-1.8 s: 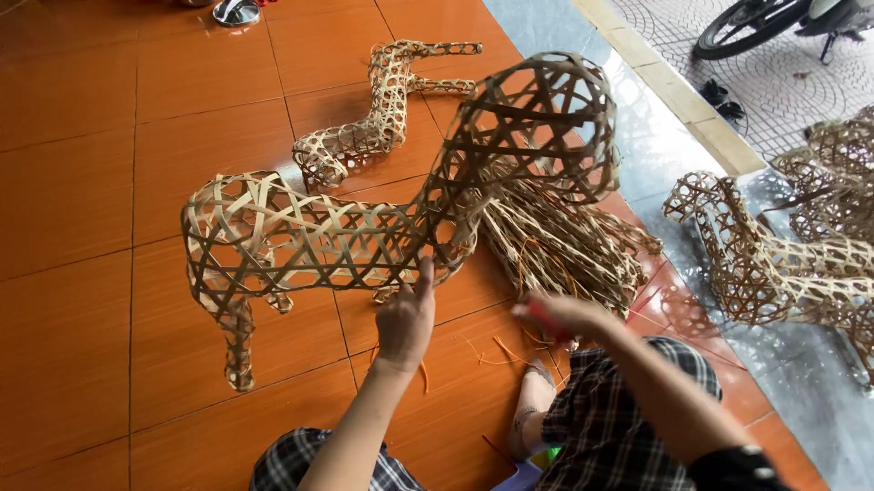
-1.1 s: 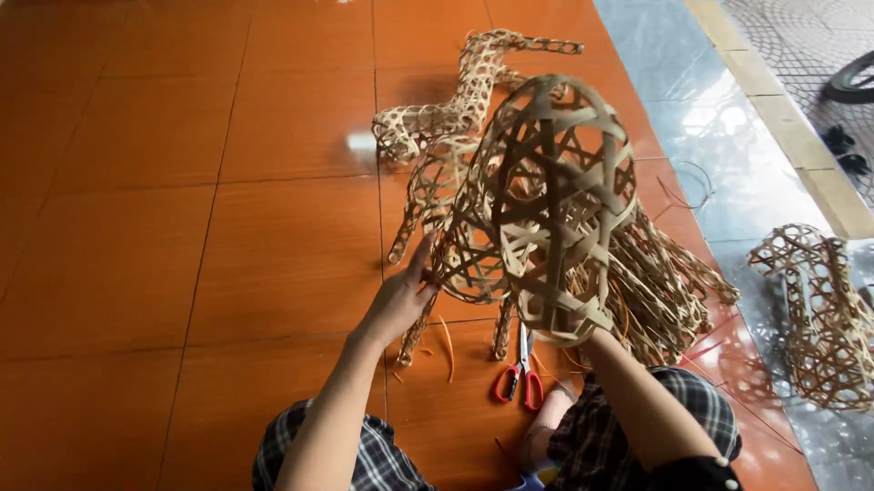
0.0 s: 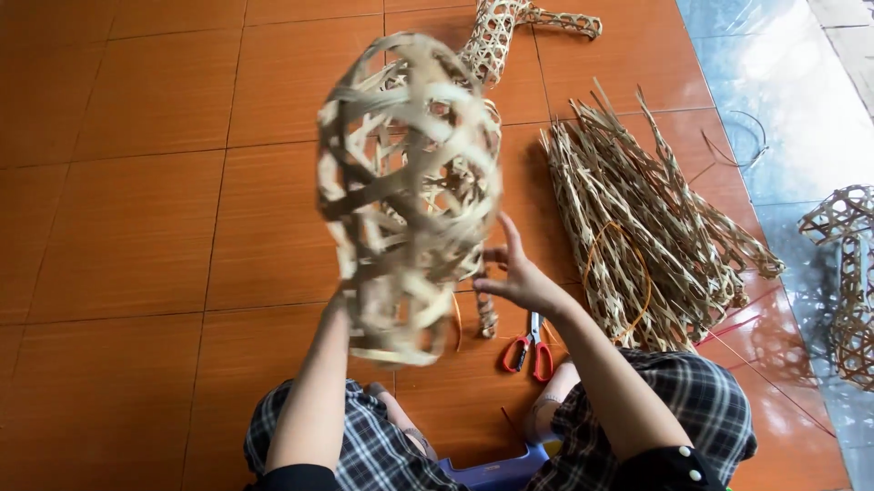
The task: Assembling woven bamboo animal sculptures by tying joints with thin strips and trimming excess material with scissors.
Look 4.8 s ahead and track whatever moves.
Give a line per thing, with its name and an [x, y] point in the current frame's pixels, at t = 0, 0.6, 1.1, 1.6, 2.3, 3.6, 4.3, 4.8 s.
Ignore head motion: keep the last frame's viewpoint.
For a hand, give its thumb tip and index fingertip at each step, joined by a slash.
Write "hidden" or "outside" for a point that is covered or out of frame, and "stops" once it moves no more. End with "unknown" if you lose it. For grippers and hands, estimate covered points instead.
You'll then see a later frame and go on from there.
large woven bamboo animal: [417, 205] [392, 196] [349, 212] [292, 206] [369, 205] [371, 209] stops
thin orange tying strip: hidden hidden hidden [458, 309] [420, 272] [403, 283] [414, 270] [396, 266]
left hand: [420, 278]/[419, 259] [407, 272]/[394, 252] [377, 255]/[382, 248] [319, 255]/[332, 277] [397, 257]/[412, 256] [391, 269]/[411, 282] [388, 268]/[407, 281] [376, 269]/[384, 282]
right hand: [472, 291]/[501, 212] [414, 319]/[431, 307] [431, 328]/[419, 299] [456, 341]/[453, 339] [449, 285]/[439, 278] [416, 309]/[417, 315] [433, 272]/[434, 278] [410, 264]/[400, 273]

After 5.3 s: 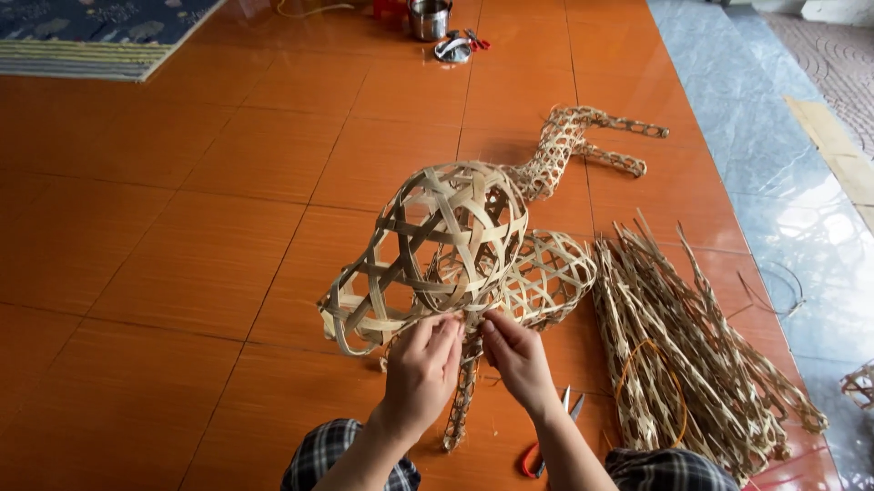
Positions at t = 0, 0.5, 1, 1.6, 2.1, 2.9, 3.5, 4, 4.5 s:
thin orange tying strip: [474, 316] [483, 313] [477, 339] [467, 354] [474, 340] [485, 365] [484, 335] [514, 350] [486, 336]
left hand: [460, 330]/[458, 317] [488, 336]/[485, 329] [469, 352]/[473, 337] [470, 353]/[462, 355] [476, 337]/[479, 334] [488, 355]/[487, 360] [479, 346]/[482, 345] [482, 349]/[490, 339] [477, 341]/[480, 327]
right hand: [484, 326]/[477, 337] [488, 335]/[483, 311] [480, 350]/[480, 338] [474, 349]/[480, 349] [481, 337]/[468, 321] [512, 322]/[519, 333] [496, 349]/[501, 356] [489, 366]/[493, 371] [496, 349]/[495, 341]

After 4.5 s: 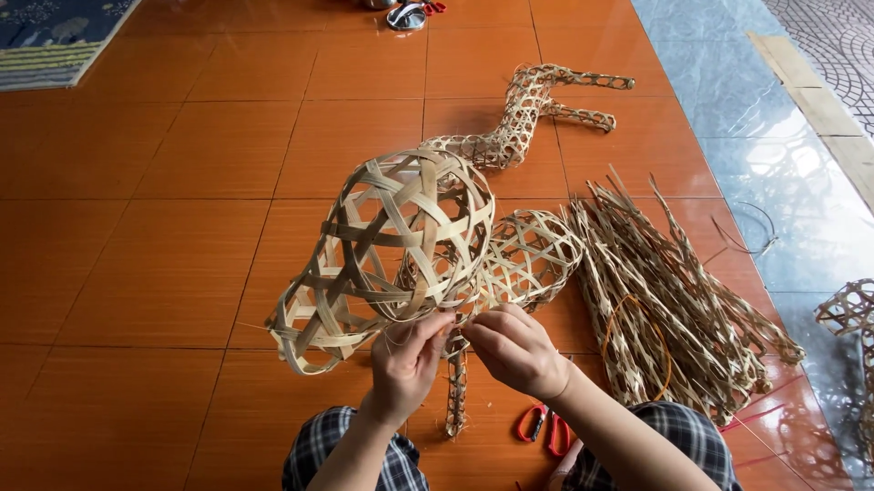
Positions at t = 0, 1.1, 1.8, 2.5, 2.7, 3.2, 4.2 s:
large woven bamboo animal: [437, 263] [441, 271] [448, 273] [437, 221] [432, 211] [427, 223] [420, 219]
red-handled scissors: [546, 421] [546, 421] [546, 421] [556, 405] [555, 399] [529, 399] [470, 347]
thin orange tying strip: [457, 323] [447, 332] [456, 345] [434, 282] [433, 276] [415, 271] [411, 293]
left hand: [450, 329]/[450, 315] [450, 339]/[439, 332] [454, 349]/[456, 342] [433, 295]/[436, 293] [430, 283]/[434, 283] [409, 285]/[414, 284] [401, 299]/[414, 301]
right hand: [470, 335]/[467, 327] [452, 340]/[450, 340] [459, 377]/[458, 391] [530, 418]/[547, 403] [530, 422]/[546, 406] [514, 394]/[518, 400] [451, 377]/[461, 365]

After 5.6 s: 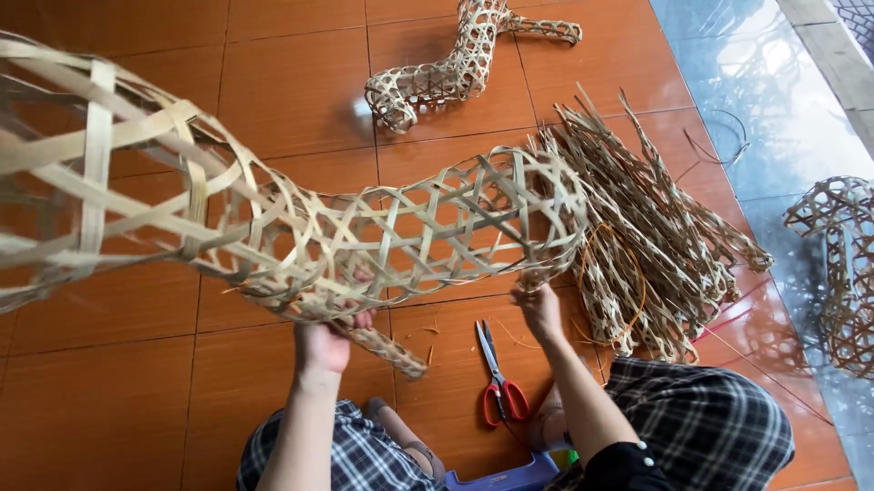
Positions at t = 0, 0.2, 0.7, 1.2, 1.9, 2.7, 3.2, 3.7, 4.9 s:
large woven bamboo animal: [321, 239] [316, 238] [358, 264] [361, 232] [393, 220] [389, 208] [393, 213] [399, 215] [401, 211]
long orange tying strip: [516, 336] [516, 336] [516, 336] [516, 336] [516, 336] [516, 336] [516, 336] [516, 336] [541, 328]
left hand: [326, 287]/[354, 300] [315, 288]/[350, 312] [347, 299]/[374, 341] [362, 287]/[375, 290] [380, 257]/[399, 275] [386, 261]/[398, 262] [402, 321]/[388, 293] [409, 310]/[401, 313] [347, 363]/[334, 339]
right hand: [505, 293]/[516, 283] [525, 293]/[537, 285] [552, 294]/[564, 282] [553, 296]/[554, 283] [499, 294]/[509, 277] [522, 291]/[512, 289] [509, 296]/[525, 269] [517, 284]/[529, 271] [530, 341]/[533, 332]

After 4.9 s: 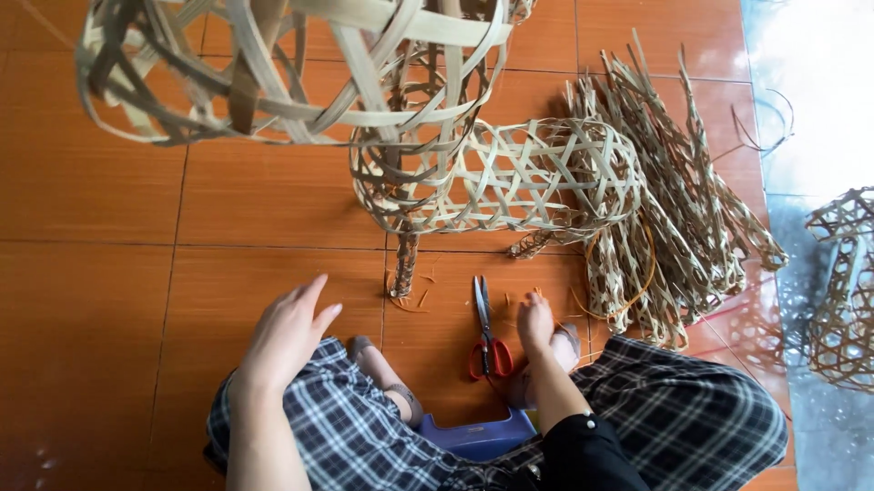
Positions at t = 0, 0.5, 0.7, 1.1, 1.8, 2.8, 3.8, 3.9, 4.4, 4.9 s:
large woven bamboo animal: [423, 150] [423, 150] [423, 150] [423, 150] [411, 148] [414, 156] [397, 192] stops
long orange tying strip: [537, 293] [517, 295] [417, 316] [426, 294] [404, 247] [407, 247] [424, 289] [420, 303] [397, 305] [394, 288]
left hand: [338, 306]/[325, 278] [396, 319]/[403, 293] [412, 319]/[408, 321] [381, 289]/[390, 282] [389, 257]/[381, 226] [386, 238]/[389, 240] [420, 279]/[419, 281] [424, 284]/[418, 284] [410, 286]/[404, 286] [409, 273]/[409, 273]
right hand: [522, 303]/[527, 295] [447, 310]/[445, 314] [416, 320]/[418, 324] [460, 282]/[457, 283] [412, 248]/[407, 234] [414, 255]/[408, 252] [435, 299]/[428, 305] [417, 328]/[415, 329] [417, 290]/[412, 297] [415, 277]/[397, 271]

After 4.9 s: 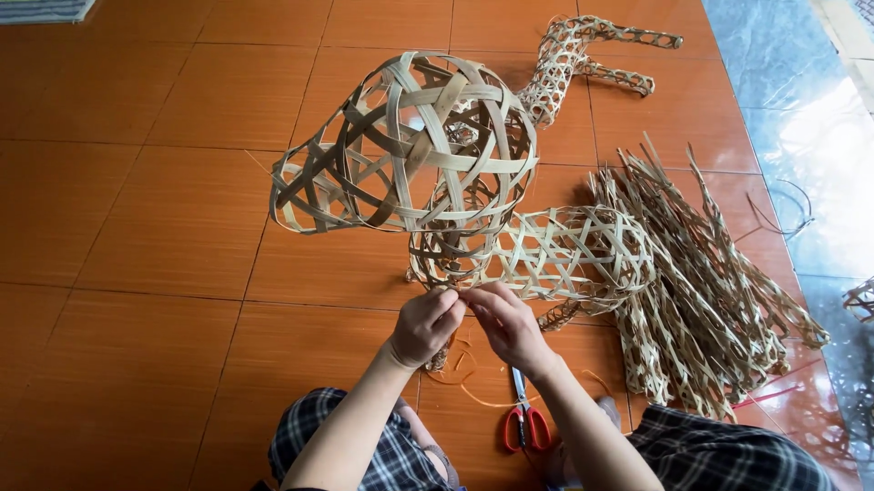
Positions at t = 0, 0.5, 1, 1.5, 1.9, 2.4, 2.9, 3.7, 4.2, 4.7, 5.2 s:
red-handled scissors: [523, 408] [523, 408] [523, 408] [523, 408] [523, 408] [523, 408] [523, 408] [523, 408] [523, 408] [523, 408] [530, 392]
long orange tying strip: [457, 307] [455, 309] [452, 322] [461, 324] [475, 318] [471, 311] [465, 299] [461, 300] [467, 294] [461, 311] [464, 303]
left hand: [466, 302]/[465, 303] [443, 309]/[439, 317] [465, 321]/[471, 325] [469, 308]/[472, 310] [464, 308]/[473, 312] [470, 315]/[471, 318] [461, 299]/[460, 293] [471, 315]/[460, 306] [457, 310]/[464, 317] [462, 314]/[462, 313] [464, 310]/[463, 306]
right hand: [473, 302]/[459, 295] [488, 294]/[485, 299] [484, 304]/[481, 313] [490, 311]/[485, 311] [483, 316]/[482, 321] [482, 321]/[476, 295] [472, 307]/[465, 308] [460, 309]/[451, 307] [483, 288]/[480, 291] [457, 354]/[449, 330] [517, 418]/[524, 385]

